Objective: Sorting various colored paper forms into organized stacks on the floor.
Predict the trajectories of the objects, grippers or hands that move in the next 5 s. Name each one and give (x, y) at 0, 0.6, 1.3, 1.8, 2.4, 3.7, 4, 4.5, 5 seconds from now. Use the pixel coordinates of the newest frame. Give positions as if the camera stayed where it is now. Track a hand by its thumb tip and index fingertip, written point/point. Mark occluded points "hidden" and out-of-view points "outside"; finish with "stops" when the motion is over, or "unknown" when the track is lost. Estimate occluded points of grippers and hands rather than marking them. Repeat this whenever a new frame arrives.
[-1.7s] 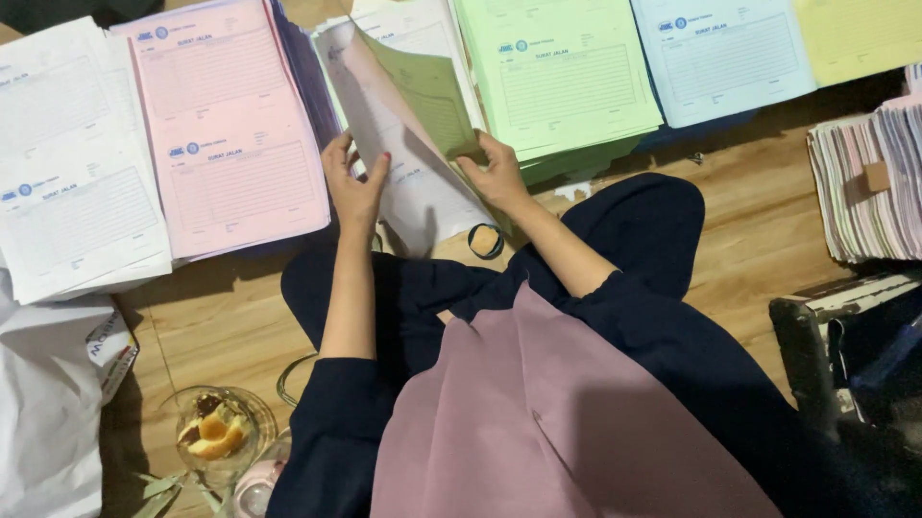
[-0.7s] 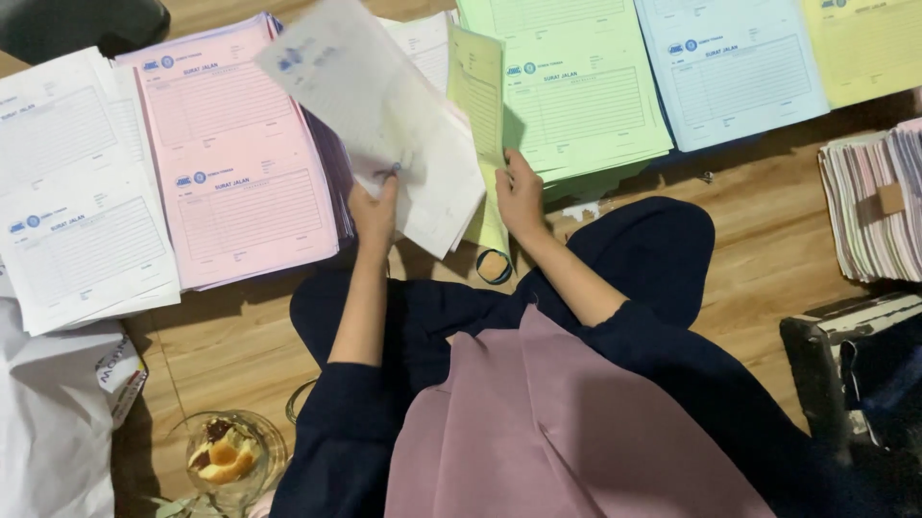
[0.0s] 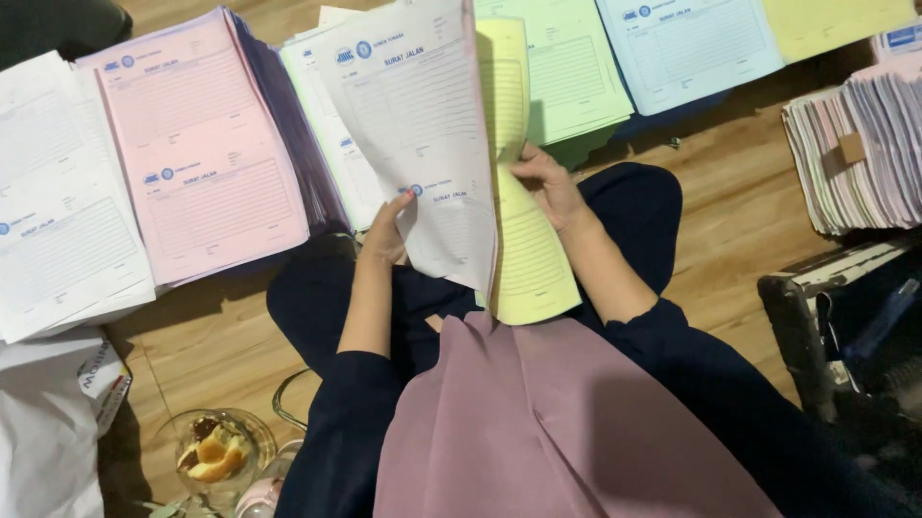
bundle of colored forms with white top sheet: (454, 158) (428, 195) (375, 129) (393, 132) (385, 111) (384, 130) stops
left hand: (412, 191)/(414, 181) (379, 194)/(362, 186) (328, 170)/(263, 135) (326, 164)/(313, 149) (339, 165)/(300, 132) (347, 185)/(342, 177) (351, 188)/(330, 171) (354, 198)/(336, 167) (398, 229)/(374, 183)
right hand: (516, 173)/(506, 150) (500, 184)/(481, 171) (461, 139)/(464, 113) (461, 126)/(460, 113) (450, 128)/(456, 105) (446, 138)/(442, 103) (446, 141)/(445, 95) (446, 128)/(440, 97) (443, 135)/(435, 104)

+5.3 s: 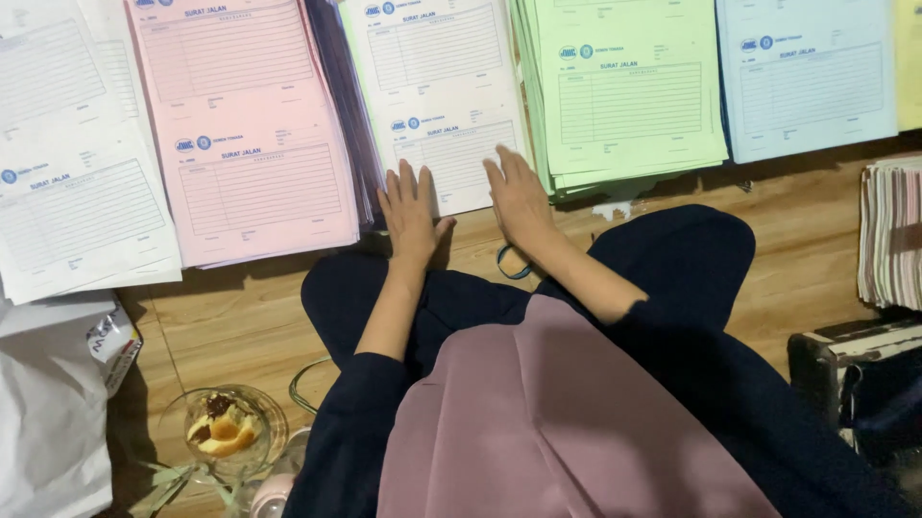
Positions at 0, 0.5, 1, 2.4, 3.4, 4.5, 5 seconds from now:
yellow form: (910, 58) (910, 58) (910, 58) hidden (796, 70) (856, 80) (664, 63)
blue form: (807, 55) (807, 55) (807, 55) (807, 55) hidden (728, 79) (564, 104)
left hand: (450, 222)/(428, 172) (522, 292)/(520, 258) (481, 275)/(484, 255) (430, 250)/(423, 253) stops
right hand: (496, 186)/(489, 160) (525, 282)/(527, 249) (709, 160)/(712, 161) unknown

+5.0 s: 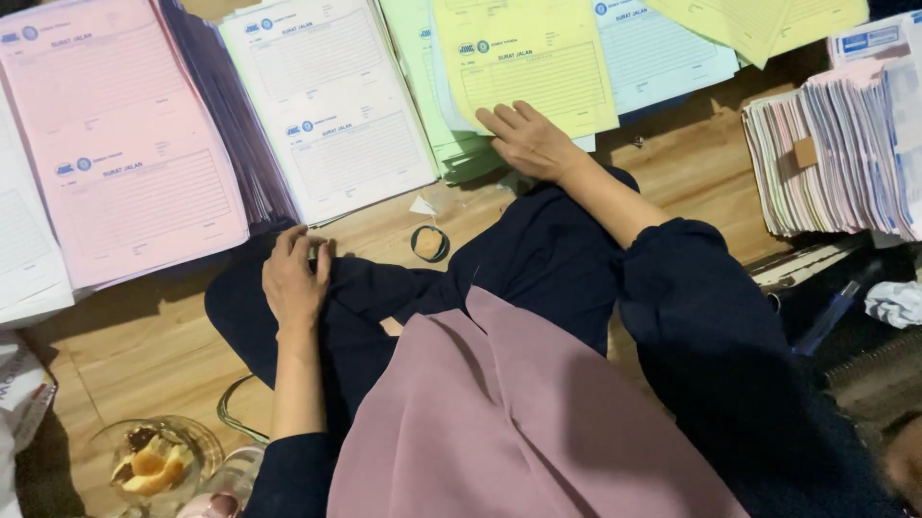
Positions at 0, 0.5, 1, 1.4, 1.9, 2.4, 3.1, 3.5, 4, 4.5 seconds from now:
yellow form: (524, 50) (525, 57) (478, 70) (353, 137) (356, 109) (349, 89) (358, 99) (328, 110) (330, 101) (330, 87)
blue form: (449, 101) (458, 119) (386, 60) (325, 233) (282, 145) hidden hidden hidden hidden hidden
green form: (418, 72) (427, 106) (379, 36) (273, 141) hidden hidden hidden hidden hidden hidden
left hand: (325, 245)/(321, 247) (324, 246)/(320, 247) (307, 199)/(345, 193) (292, 167)/(305, 172) (321, 202)/(319, 192) (276, 156)/(251, 140) (324, 140)/(287, 114) (298, 156)/(282, 151) (324, 126)/(277, 109) (324, 168)/(294, 154)
right hand: (485, 138)/(505, 140) (493, 149)/(506, 154) (460, 133)/(435, 93) (355, 247)/(340, 237) (423, 146)/(466, 79) (427, 86)/(432, 56) (411, 108)/(414, 80) (407, 117)/(411, 87) (400, 98)/(409, 94) (416, 128)/(419, 94)

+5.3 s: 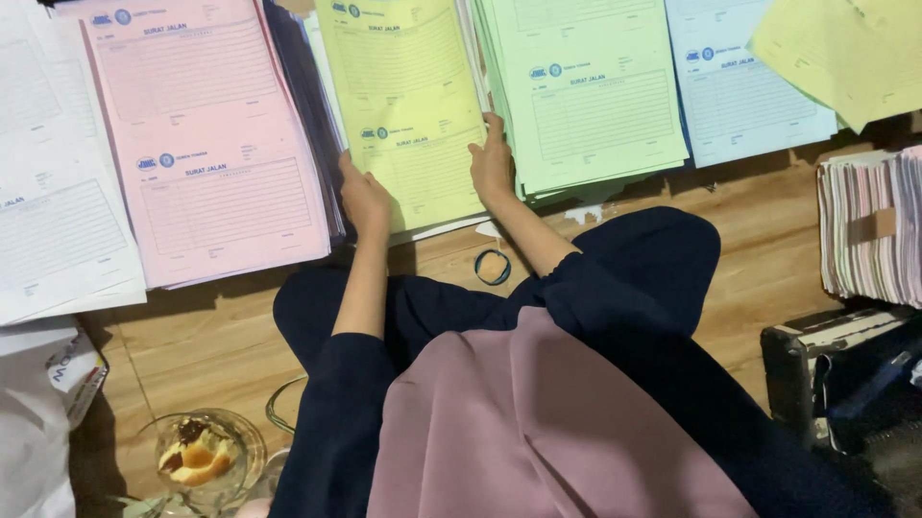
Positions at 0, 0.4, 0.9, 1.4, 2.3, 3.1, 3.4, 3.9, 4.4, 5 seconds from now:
white form: (55, 173) (55, 173) (55, 173) (55, 173) (18, 213) (212, 156) (207, 174) (218, 177) (152, 161) (419, 107)
pink form: (209, 141) (209, 141) (209, 141) (209, 141) (209, 141) (209, 141) (209, 141) (303, 257) (197, 183) hidden
left hand: (367, 175)/(349, 151) (411, 217)/(368, 162) (398, 234)/(391, 188) (415, 240)/(403, 192) (69, 279)/(31, 282) (250, 191)/(253, 223) (280, 238)/(275, 235) (284, 251)/(277, 255) (180, 200)/(124, 202) (469, 178)/(477, 168)
right hand: (473, 144)/(484, 115) (467, 159)/(481, 119) (490, 212)/(465, 163) (485, 216)/(458, 162) (504, 251)/(498, 225) (504, 253)/(493, 228) (496, 256)/(491, 237) (498, 258)/(494, 240) (502, 256)/(494, 237) (492, 264)/(484, 248)

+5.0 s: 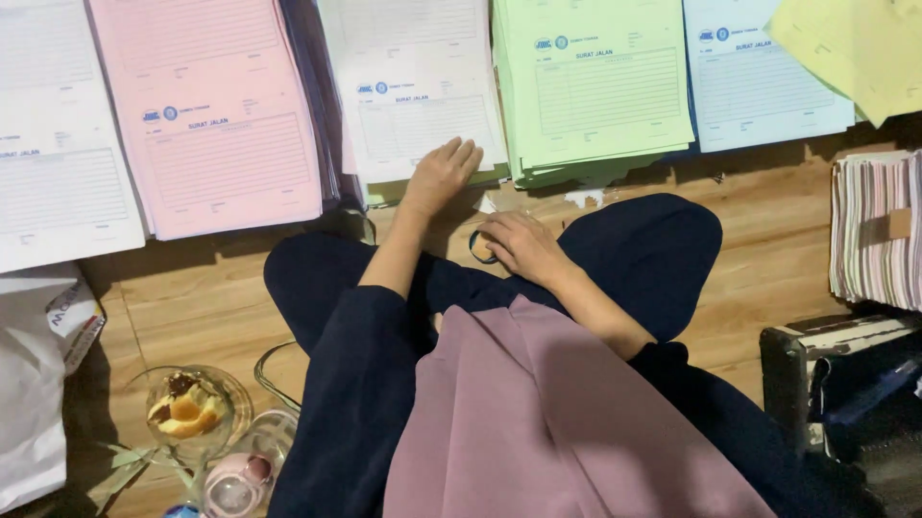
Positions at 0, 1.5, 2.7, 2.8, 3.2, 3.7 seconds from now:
left hand: (470, 156)/(478, 147) (365, 179)/(369, 174) (420, 188)/(429, 166) stops
right hand: (487, 245)/(480, 228) (493, 170)/(492, 139) (461, 29)/outside (458, 26)/outside (457, 29)/(487, 8) (458, 31)/(483, 33)

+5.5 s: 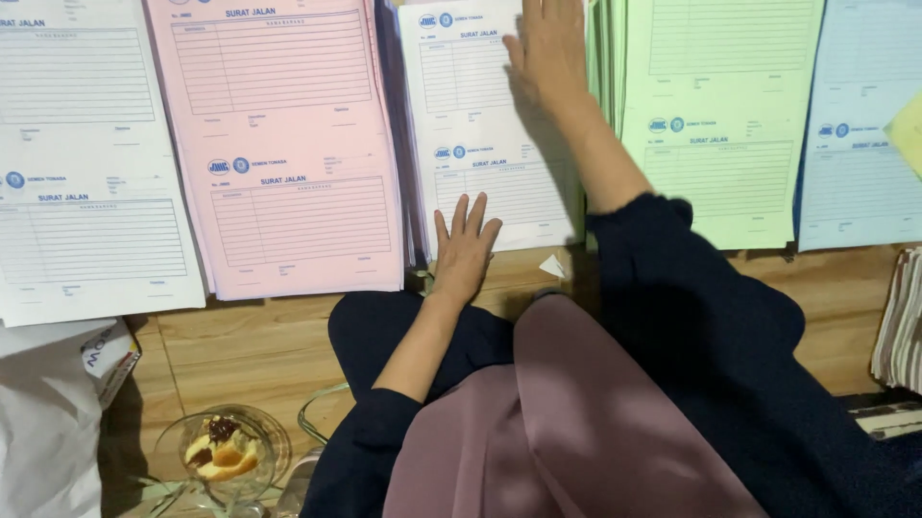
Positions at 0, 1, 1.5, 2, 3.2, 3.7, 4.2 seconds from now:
white form: (493, 129) (547, 154) stops
yellow form: hidden outside hidden hidden outside outside (901, 209)
blue form: (862, 127) (862, 127) (862, 127) (862, 127) (802, 139) (828, 170) (756, 149)
left hand: (484, 252)/(493, 225) (528, 290)/(534, 277) (547, 309)/(544, 307) (564, 314)/(551, 312) (555, 309)/(550, 301) (555, 311)/(549, 303) (554, 315)/(551, 312)

